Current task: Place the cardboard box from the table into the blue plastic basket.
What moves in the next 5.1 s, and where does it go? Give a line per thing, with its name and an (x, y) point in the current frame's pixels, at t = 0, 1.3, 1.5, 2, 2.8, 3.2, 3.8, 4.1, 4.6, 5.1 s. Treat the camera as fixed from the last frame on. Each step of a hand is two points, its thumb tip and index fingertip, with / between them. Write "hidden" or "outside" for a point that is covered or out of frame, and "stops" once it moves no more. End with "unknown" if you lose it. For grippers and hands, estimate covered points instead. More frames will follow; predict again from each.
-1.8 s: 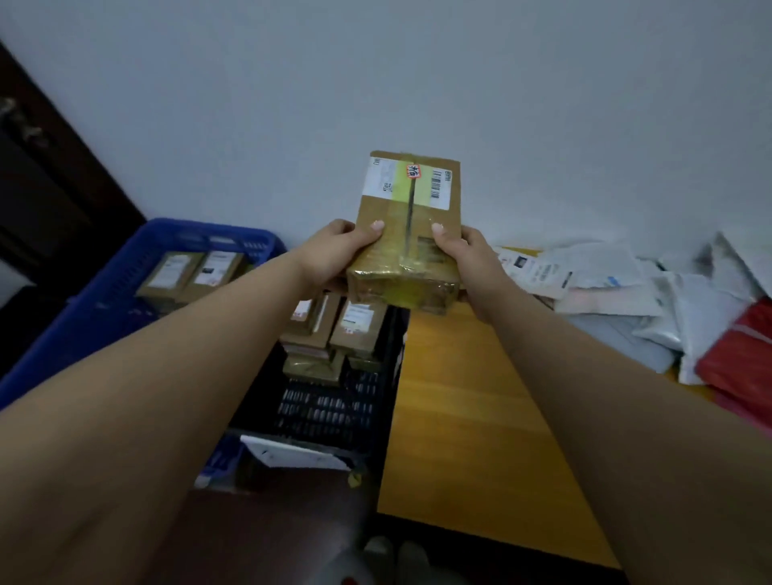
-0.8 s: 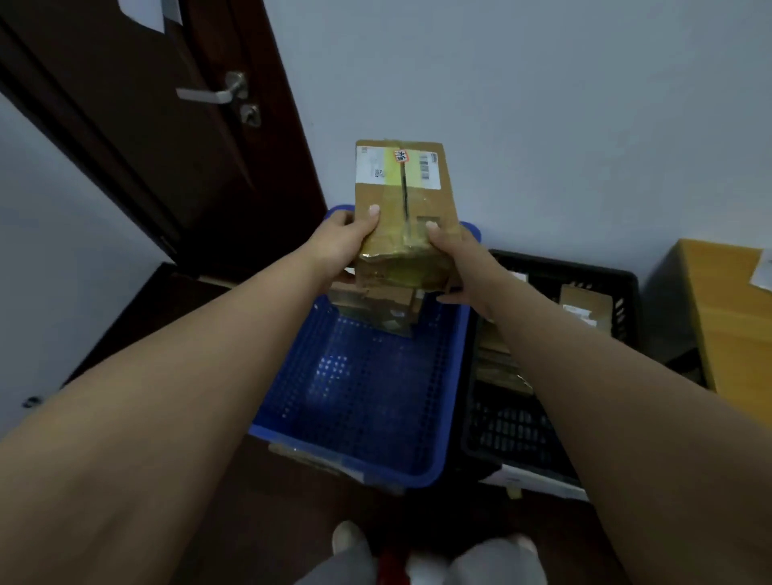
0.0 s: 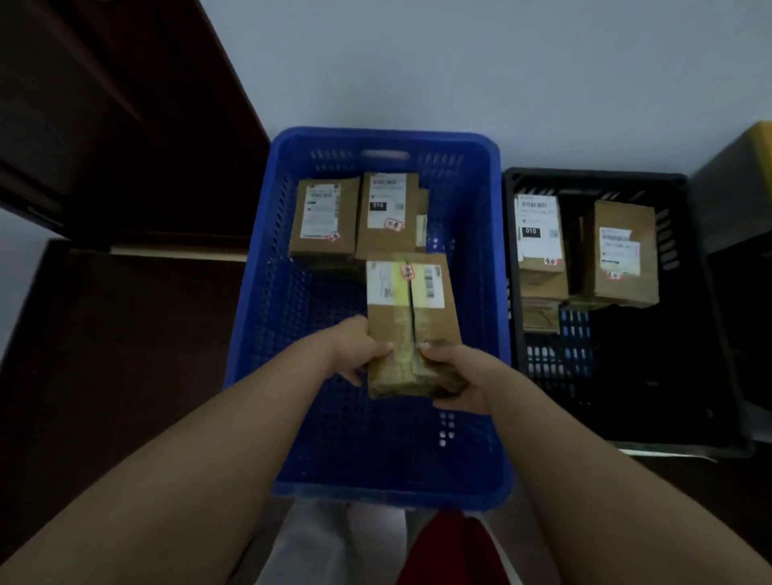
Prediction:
cardboard box with yellow tape across its label: (413, 322) (417, 310) (420, 309) (431, 248) (437, 250) (439, 261) (439, 261) hidden hidden hidden
left hand: (393, 343)/(383, 333) (398, 322)/(401, 317) (398, 292)/(404, 273) (395, 264)/(401, 234) (381, 264)/(400, 234) (390, 283)/(396, 251) (505, 367)/(523, 340) outside unknown
right hand: (415, 351)/(429, 356) (433, 331)/(425, 351) (423, 331)/(415, 338) (429, 280)/(434, 278) (429, 287)/(429, 284) (435, 282)/(441, 284) (576, 375)/(576, 359) outside unknown

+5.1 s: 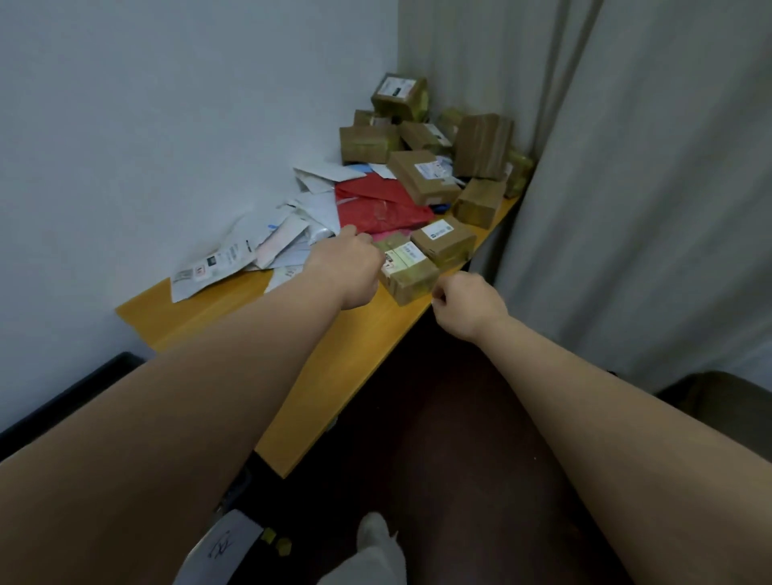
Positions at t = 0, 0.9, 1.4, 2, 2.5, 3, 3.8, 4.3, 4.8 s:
taped cardboard box with label on its narrow side: (479, 201) (479, 201) (479, 201) (491, 205) (486, 168) (493, 144) (395, 157) (299, 258) outside
left hand: (375, 272)/(376, 259) (450, 199)/(446, 197) (471, 199)/(476, 189) (487, 212)/(485, 206) (504, 172)/(472, 169) (501, 169)/(473, 147) (400, 164)/(388, 169) (310, 276)/(311, 298) outside
right hand: (440, 295)/(438, 296) (489, 210)/(492, 216) (492, 201)/(503, 211) (486, 213)/(496, 232) (500, 180)/(498, 179) (502, 159)/(495, 163) (419, 161)/(409, 175) (324, 243)/(312, 246) outside/(33, 472)

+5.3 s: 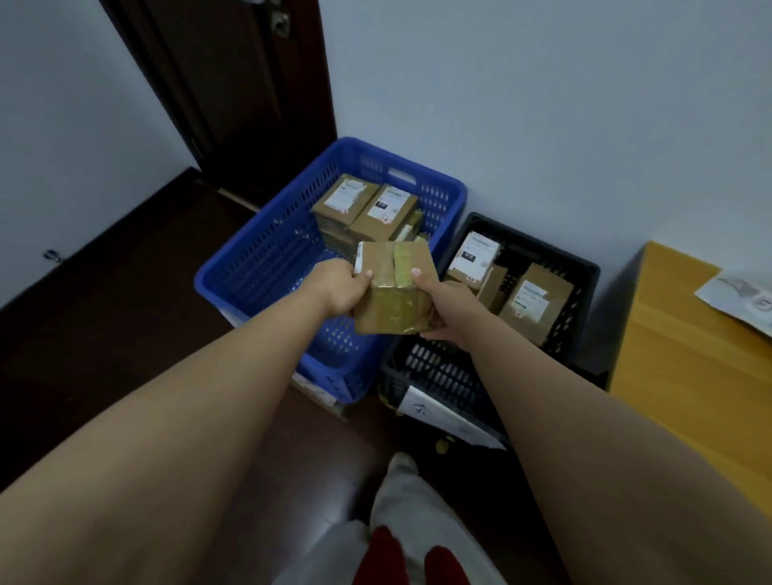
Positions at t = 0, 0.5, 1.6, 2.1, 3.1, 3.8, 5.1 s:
taped cardboard box with label on its narrow side: (394, 286) (354, 239) (377, 277) (386, 276) (381, 274) (410, 251) (373, 207)
left hand: (369, 268)/(358, 296) (334, 231)/(324, 243) (364, 249)/(381, 234) (348, 248)/(377, 237) (350, 252)/(376, 240) (358, 252)/(376, 241) (318, 221)/(334, 216)
right hand: (411, 268)/(418, 289) (366, 233)/(377, 255) (359, 288)/(374, 308) (381, 286)/(387, 303) (387, 288)/(381, 292) (402, 260)/(402, 274) (358, 258)/(376, 255)

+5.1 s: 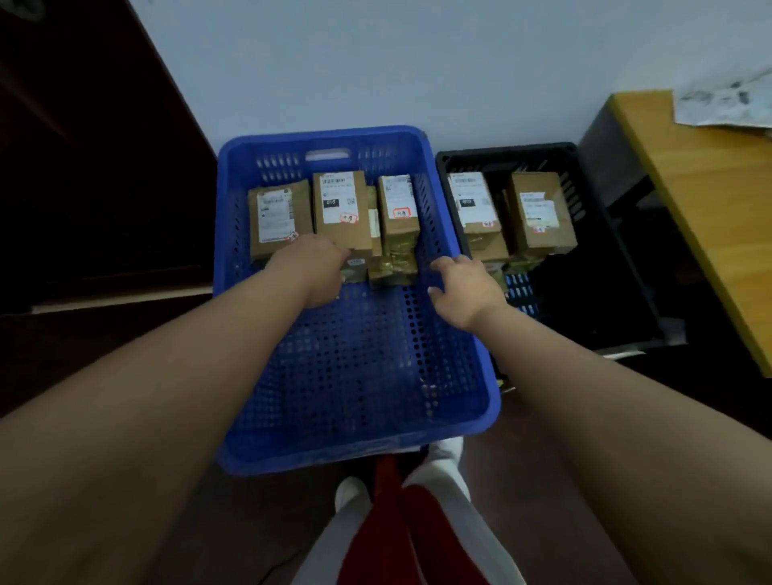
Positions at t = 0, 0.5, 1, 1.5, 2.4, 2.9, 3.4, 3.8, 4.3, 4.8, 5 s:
left hand: (340, 271)/(343, 251) (758, 199)/(747, 181) outside outside outside outside outside outside outside outside outside
right hand: (430, 283)/(436, 264) outside outside outside outside outside outside outside outside outside outside

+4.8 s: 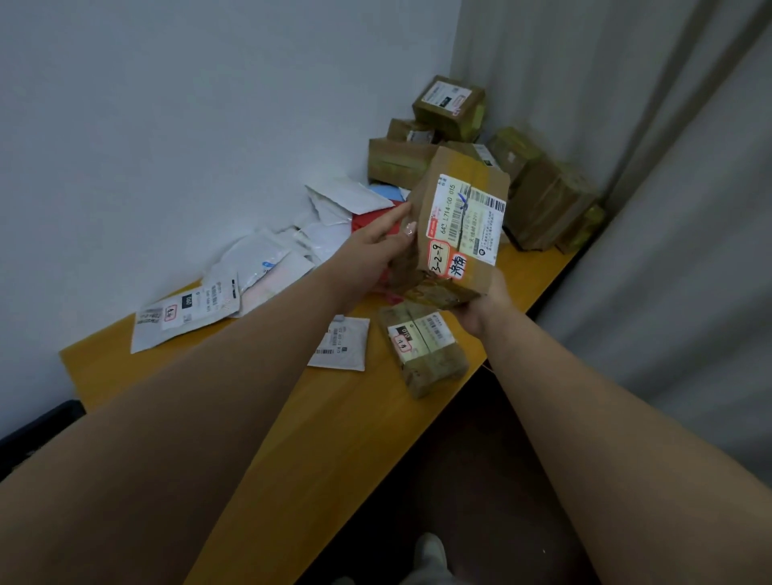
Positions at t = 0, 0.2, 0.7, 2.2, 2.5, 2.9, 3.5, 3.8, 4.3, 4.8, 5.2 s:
cardboard box with small white label marked 3: (452, 227) (448, 226) (337, 301) outside outside outside outside outside outside outside outside
left hand: (414, 226)/(415, 202) (415, 210)/(428, 213) (314, 297)/(323, 280) outside outside outside outside outside outside outside outside
right hand: (461, 254)/(441, 251) (457, 248)/(438, 243) (405, 264)/(364, 284) outside outside outside outside outside outside outside outside

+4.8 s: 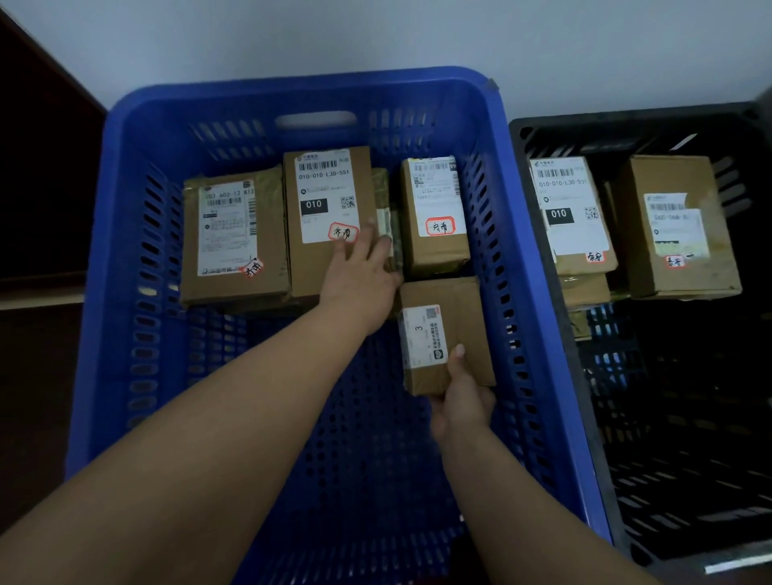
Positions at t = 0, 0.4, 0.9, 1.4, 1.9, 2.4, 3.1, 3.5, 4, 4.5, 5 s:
taped cardboard box with label on its narrow side: (434, 213) (434, 213) (425, 205) (403, 164) (321, 168) (330, 196) (335, 188) (360, 166) (413, 190) (422, 199) (421, 194)
cardboard box with small white label marked 3: (446, 335) (446, 336) (449, 340) (443, 336) (441, 333) (432, 271) (426, 231) (436, 203) hidden hidden hidden
left hand: (374, 304)/(404, 266) (449, 235)/(428, 192) (470, 251)/(408, 191) (415, 181)/(367, 124) (320, 252)/(301, 158) (343, 277)/(337, 183) (353, 276)/(328, 177) (388, 233)/(296, 158) (427, 275)/(371, 206) (375, 274)/(379, 210) (371, 287)/(371, 221)
right hand: (448, 344)/(444, 353) (449, 344)/(443, 354) (450, 345)/(442, 354) (450, 344)/(438, 359) (448, 341)/(439, 360) (434, 290)/(431, 310) (426, 244)/(418, 272) (394, 193)/(387, 212) (439, 186)/(450, 197) (390, 263)/(413, 192) (404, 260)/(412, 188)

